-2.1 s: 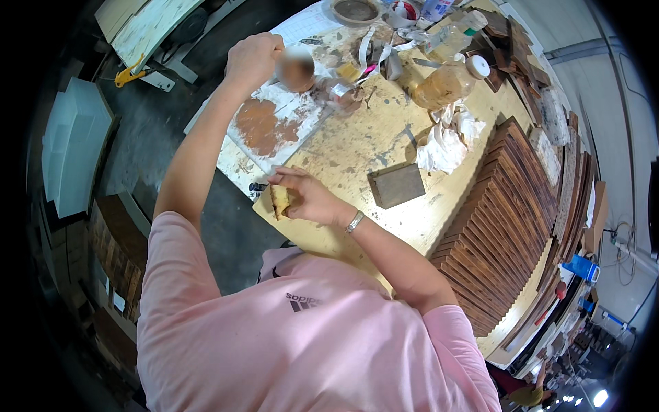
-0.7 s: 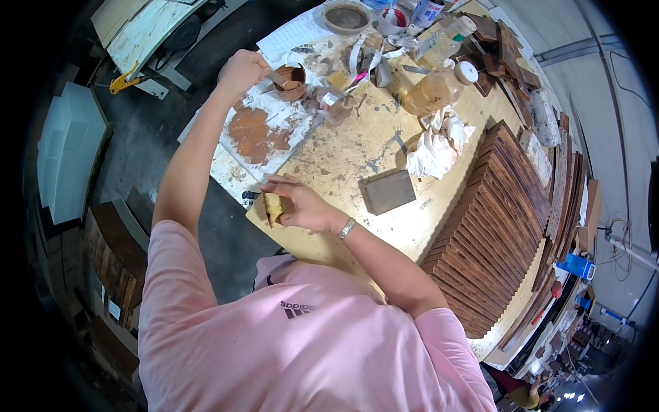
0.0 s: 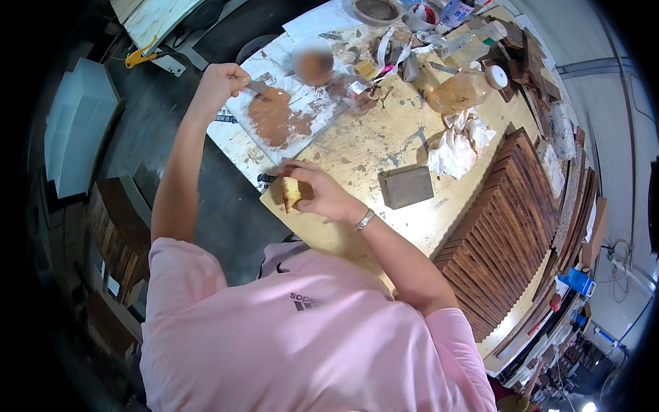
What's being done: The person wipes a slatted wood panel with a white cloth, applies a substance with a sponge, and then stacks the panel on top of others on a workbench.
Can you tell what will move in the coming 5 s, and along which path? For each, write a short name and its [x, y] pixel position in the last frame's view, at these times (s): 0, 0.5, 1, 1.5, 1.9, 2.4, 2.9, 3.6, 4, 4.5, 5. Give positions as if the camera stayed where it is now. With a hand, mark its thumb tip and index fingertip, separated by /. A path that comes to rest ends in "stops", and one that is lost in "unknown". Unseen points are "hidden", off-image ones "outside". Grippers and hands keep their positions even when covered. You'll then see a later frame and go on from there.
yellow sponge with brown-stained face: [291, 193] [291, 191] [291, 191] [293, 192] [299, 179] [320, 164] [273, 118] [273, 121] [274, 117] [275, 120] [268, 118]
thin metal spatula blade with brown paste: [259, 89] [254, 93] [248, 97] [243, 101] [240, 105] stops
left hand: [248, 81]/[248, 82] [244, 101]/[242, 100] [234, 95]/[231, 93] [227, 94]/[228, 94] [224, 100]/[225, 100] [294, 153]/[310, 158] [270, 130]/[264, 121] [263, 130]/[262, 131] [271, 132]/[267, 134] [269, 130]/[266, 131] [258, 124]/[255, 122]
right hand: [298, 207]/[281, 178] [299, 207]/[280, 172] [300, 206]/[280, 172] [299, 206]/[281, 172] [305, 198]/[294, 170] [326, 181]/[322, 142] [336, 197]/[326, 164] [333, 232]/[316, 213] [330, 233]/[315, 215] [322, 234]/[307, 218] [320, 235]/[305, 221]

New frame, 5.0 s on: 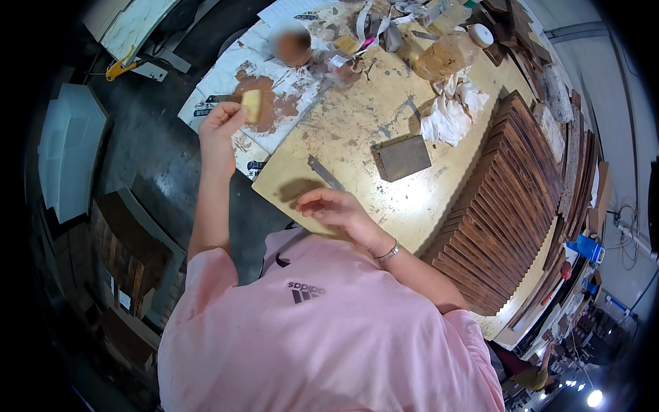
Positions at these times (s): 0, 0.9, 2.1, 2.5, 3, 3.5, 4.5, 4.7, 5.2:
yellow sponge with brown-stained face: [251, 105] [265, 119] [254, 109] [260, 108] [358, 126] [467, 212] [534, 254] [529, 249] [448, 150]
left hand: [242, 112]/[239, 110] [253, 122]/[270, 109] [251, 115]/[249, 103] [257, 115]/[255, 100] [333, 115]/[358, 120] [461, 204]/[466, 202] [530, 253]/[538, 250] [526, 248]/[535, 245] [449, 153]/[458, 135]
right hand: [317, 216]/[300, 204] [312, 226]/[298, 214] [309, 235]/[297, 224] [305, 238]/[295, 229] [321, 252]/[314, 243] [465, 305]/[463, 289] [487, 299]/[499, 294] stops

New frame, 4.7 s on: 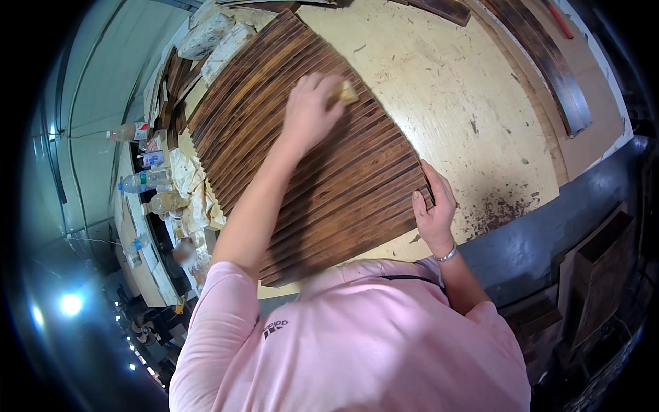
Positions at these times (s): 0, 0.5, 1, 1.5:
yellow sponge with brown-stained face: [344, 93] [209, 215] [366, 75] [240, 184]
left hand: [337, 102]/[338, 81] [209, 216]/[202, 204] [358, 84]/[357, 62] [238, 193]/[234, 176]

